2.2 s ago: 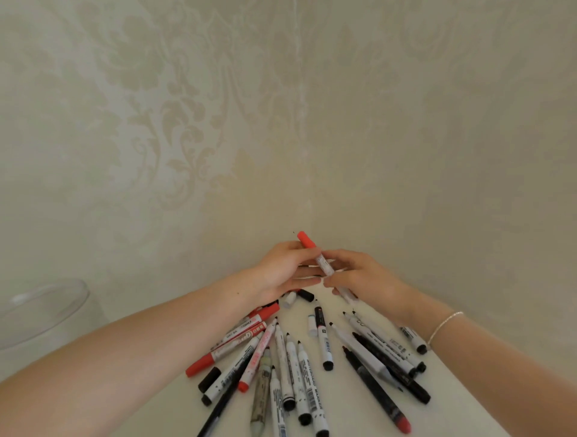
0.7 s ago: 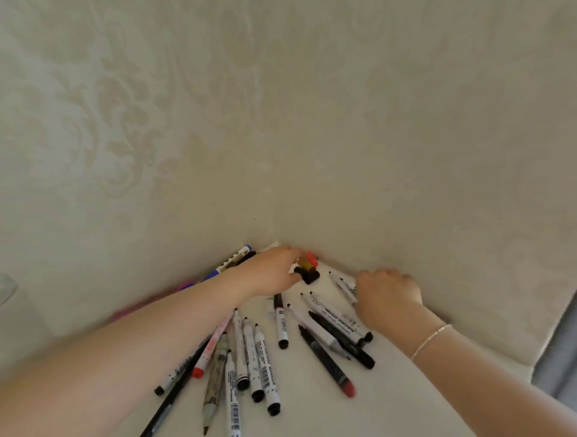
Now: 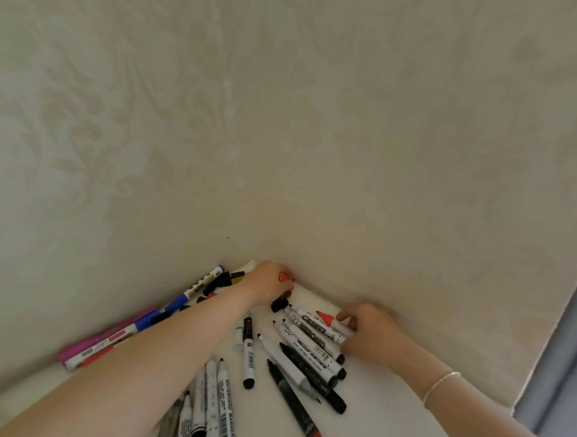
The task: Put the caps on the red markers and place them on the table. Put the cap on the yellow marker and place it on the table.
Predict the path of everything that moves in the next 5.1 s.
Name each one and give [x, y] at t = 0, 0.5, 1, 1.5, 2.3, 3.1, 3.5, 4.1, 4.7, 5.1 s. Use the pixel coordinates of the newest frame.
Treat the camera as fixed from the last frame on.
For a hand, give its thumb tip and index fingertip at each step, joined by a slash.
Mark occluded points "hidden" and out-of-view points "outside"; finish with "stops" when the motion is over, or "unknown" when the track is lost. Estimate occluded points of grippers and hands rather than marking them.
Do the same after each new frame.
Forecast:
white marker with red tip: [341, 327] [333, 317] [334, 299] [315, 290] [299, 289] [181, 298] hidden hidden hidden hidden
red marker cap: [283, 278] [290, 286] [293, 268] [283, 273] [278, 288] [211, 287] hidden hidden hidden hidden
grey double-ended yellow marker: [171, 420] [171, 420] [171, 420] [171, 420] [171, 420] [171, 420] [171, 420] [171, 420] [171, 420] [172, 436]
large yellow cap: [274, 293] [274, 293] [274, 293] [274, 293] [274, 293] [274, 293] [274, 293] [274, 293] [274, 293] [265, 275]
left hand: [293, 280]/[296, 277] [287, 277]/[292, 275] [295, 271]/[292, 262] [286, 284]/[290, 267] [296, 277]/[285, 286] [210, 291]/[213, 295] [169, 322]/[179, 305] [149, 323]/[155, 310] [199, 348]/[182, 356] [189, 395]/[165, 407]
right hand: [344, 340]/[333, 316] [331, 332]/[322, 311] [329, 310]/[323, 292] [315, 298]/[301, 284] [285, 291]/[293, 292] [330, 313]/[321, 298] [320, 325]/[315, 310] [327, 322]/[314, 312] [284, 292]/[273, 273] [267, 288]/[260, 284]

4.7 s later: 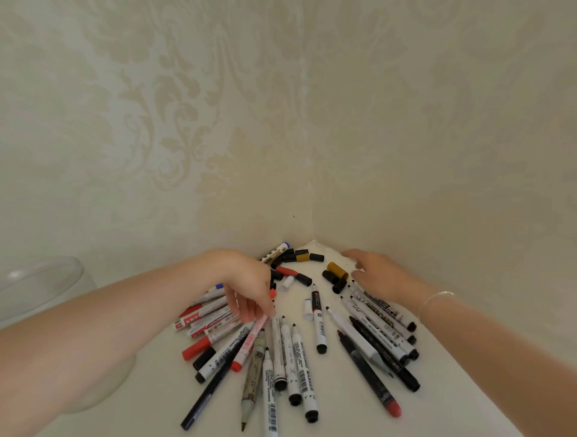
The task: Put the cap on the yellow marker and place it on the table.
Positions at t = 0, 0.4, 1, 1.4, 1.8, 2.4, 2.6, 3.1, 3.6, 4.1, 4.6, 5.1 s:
grey double-ended yellow marker: [253, 380] [254, 383] [280, 282] [290, 258] [288, 260] [283, 264] [283, 262] [251, 245] [259, 245] [265, 223] [267, 222] [283, 236]
large yellow cap: [337, 270] [332, 253] [322, 222] [322, 225] [311, 238] [307, 248] [306, 250] [274, 232] [273, 215] [231, 216] [232, 217] [261, 252]
small yellow cap: [302, 258] [302, 258] [302, 258] [302, 258] [302, 258] [302, 258] [302, 258] [302, 258] [307, 244] [313, 227] [308, 222] [304, 220]
left hand: [277, 312]/[262, 317] [269, 351]/[248, 358] [289, 266]/[283, 272] [297, 249]/[295, 252] [302, 248]/[302, 248] [302, 261]/[307, 260] [301, 259]/[304, 261] [270, 236]/[270, 247] [275, 221]/[276, 230] [258, 212]/[243, 215] [260, 211]/[246, 216] [286, 235]/[288, 224]
right hand: [353, 270]/[341, 251] [333, 266]/[325, 263] [318, 228]/[321, 213] [320, 226]/[325, 212] [311, 232]/[317, 225] [309, 243]/[305, 240] [307, 238]/[303, 242] [313, 261]/[298, 253] [304, 253]/[303, 255] [314, 227]/[309, 216] [313, 224]/[313, 216] [307, 218]/[305, 211]

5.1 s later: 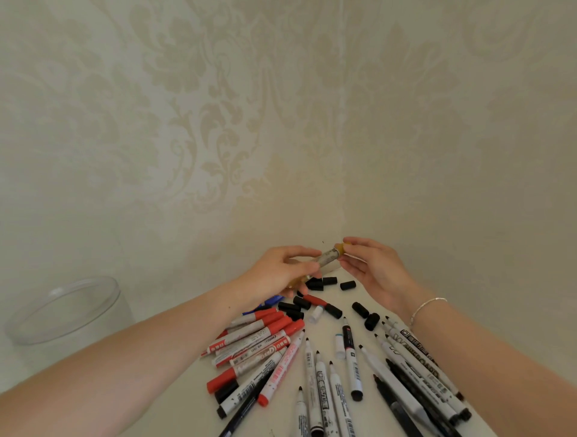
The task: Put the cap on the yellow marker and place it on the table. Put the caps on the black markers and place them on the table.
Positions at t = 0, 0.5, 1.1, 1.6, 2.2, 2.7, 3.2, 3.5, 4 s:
grey double-ended yellow marker: [317, 265] [326, 268] [297, 289] [257, 330] [265, 331] stops
large yellow cap: [295, 282] [282, 298] [267, 317] [229, 345] [235, 348] stops
small yellow cap: [339, 249] [340, 258] [326, 275] [285, 312] [290, 319] stops
white marker with black label: [352, 361] [352, 361] [352, 361] [352, 361] [351, 312] [375, 302] [370, 300] stops
black marker cap: [333, 311] [333, 311] [333, 311] [333, 311] [333, 311] [336, 303] [321, 268] [318, 269] [320, 263]
left hand: [321, 266]/[323, 253] [334, 268]/[343, 251] [314, 288]/[308, 294] [274, 330]/[268, 313] [303, 303]/[296, 298] [340, 300]/[340, 296] [327, 278]/[323, 267] [321, 276]/[324, 266] [320, 255]/[324, 263]
right hand: [342, 247]/[340, 240] [339, 251]/[336, 250] [329, 264]/[327, 271] [339, 340]/[349, 323] [348, 289]/[361, 287] [365, 284]/[362, 280] [353, 284]/[344, 281] stops

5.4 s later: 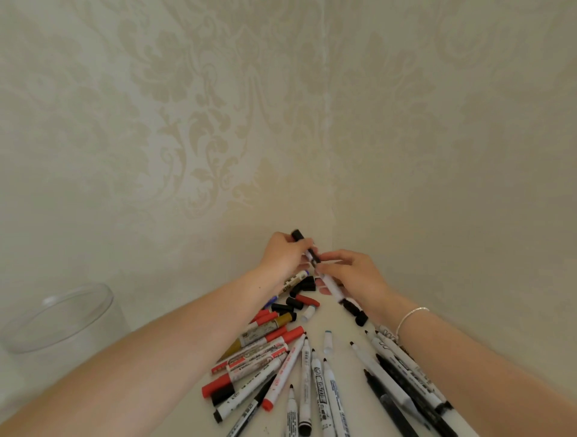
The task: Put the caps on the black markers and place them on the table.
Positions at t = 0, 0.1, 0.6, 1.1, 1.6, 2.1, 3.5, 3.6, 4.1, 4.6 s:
white marker with black label: [324, 273] [293, 269] [226, 330] [233, 328] [240, 326] stops
black marker cap: [298, 237] [290, 229] [250, 321] [259, 315] [267, 310] stops
white double-ended blue marker: [388, 384] [388, 384] [388, 384] [388, 384] [386, 380] [378, 366] [313, 291] [320, 288] [308, 299] [295, 296]
white cap with blue end: [328, 342] [328, 342] [328, 342] [332, 302] [375, 303] [387, 306] [343, 277] [344, 271] [328, 264] [311, 260]
black pen with red end: [391, 405] [391, 405] [391, 405] [391, 405] [391, 405] [388, 429] [365, 421] stops
left hand: [312, 240]/[308, 245] [299, 235]/[293, 237] [268, 315]/[268, 302] [289, 304]/[286, 304] [370, 358]/[390, 349] [361, 347]/[381, 341] [303, 301]/[312, 288] [310, 300]/[318, 293] [325, 254]/[336, 281] [321, 245]/[310, 276]
right hand: [317, 269]/[315, 261] [318, 287]/[314, 275] [317, 338]/[325, 324] [329, 301]/[327, 303] [373, 302]/[370, 303] [385, 302]/[380, 303] [347, 280]/[345, 271] [347, 275]/[345, 264] [330, 264]/[326, 259] [345, 260]/[333, 255]

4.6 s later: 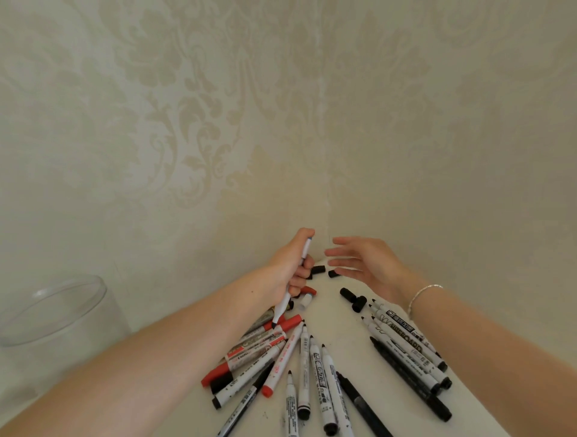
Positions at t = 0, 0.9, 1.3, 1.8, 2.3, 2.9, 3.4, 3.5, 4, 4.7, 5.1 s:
white double-ended blue marker: [291, 284] [286, 267] [290, 252] [276, 240] [279, 242] [301, 246] [300, 251] [299, 255] [304, 233] [290, 276] [287, 275]
white cap with blue end: [307, 247] [286, 231] [274, 223] [252, 218] [253, 220] [290, 210] [293, 218] [294, 222] [285, 255] [269, 309] [266, 306]
white cap with blue end: [306, 300] [317, 279] [323, 268] [315, 269] [309, 266] hidden hidden hidden [330, 237] [311, 244] [307, 243]
left hand: [317, 232]/[306, 263] [290, 229]/[300, 248] [292, 237]/[295, 235] [273, 225]/[275, 226] [275, 227]/[278, 229] [306, 230]/[307, 228] [306, 242]/[305, 241] [307, 245]/[306, 244] [297, 235]/[300, 228] [315, 224]/[307, 271] [322, 226]/[300, 264]
right hand: [341, 247]/[329, 243] [317, 283]/[308, 283] [320, 271]/[314, 255] [315, 268]/[314, 267] [306, 262]/[300, 263] [307, 242]/[290, 266] [302, 247]/[288, 269] [304, 250]/[290, 272] [318, 230]/[323, 232] [318, 236]/[316, 236] [315, 234]/[300, 237]

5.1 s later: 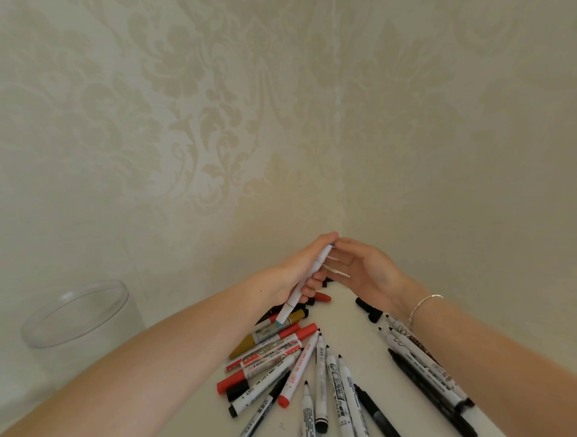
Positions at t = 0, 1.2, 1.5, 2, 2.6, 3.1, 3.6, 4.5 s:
white double-ended blue marker: [305, 284] [254, 306] [249, 306] [242, 305] [242, 305] [242, 305] [242, 305] hidden
white cap with blue end: [284, 314] [279, 296] [274, 295] [266, 294] [266, 294] [266, 294] [266, 294] hidden
white cap with blue end: [325, 252] hidden hidden [216, 317] [216, 317] [216, 317] [216, 317] hidden
white marker with red print and base: [299, 369] [299, 369] [299, 369] [300, 367] [324, 321] [374, 330] [381, 342] [380, 343]
white whiteboard marker with barcode: [308, 413] [308, 413] [308, 413] [308, 413] [308, 413] outside [330, 394] [324, 368]
left hand: [340, 234]/[318, 272] [265, 299]/[267, 293] [273, 294]/[273, 292] [315, 354]/[299, 354] [328, 308]/[327, 316] [326, 385]/[303, 393] [334, 349]/[324, 363] [327, 328]/[341, 333]
right hand: [332, 243]/[317, 245] [330, 342]/[336, 332] [316, 354]/[326, 345] [329, 362]/[343, 349] [322, 311]/[313, 310] [367, 327]/[361, 313] [376, 335]/[373, 327] [363, 303]/[352, 289]

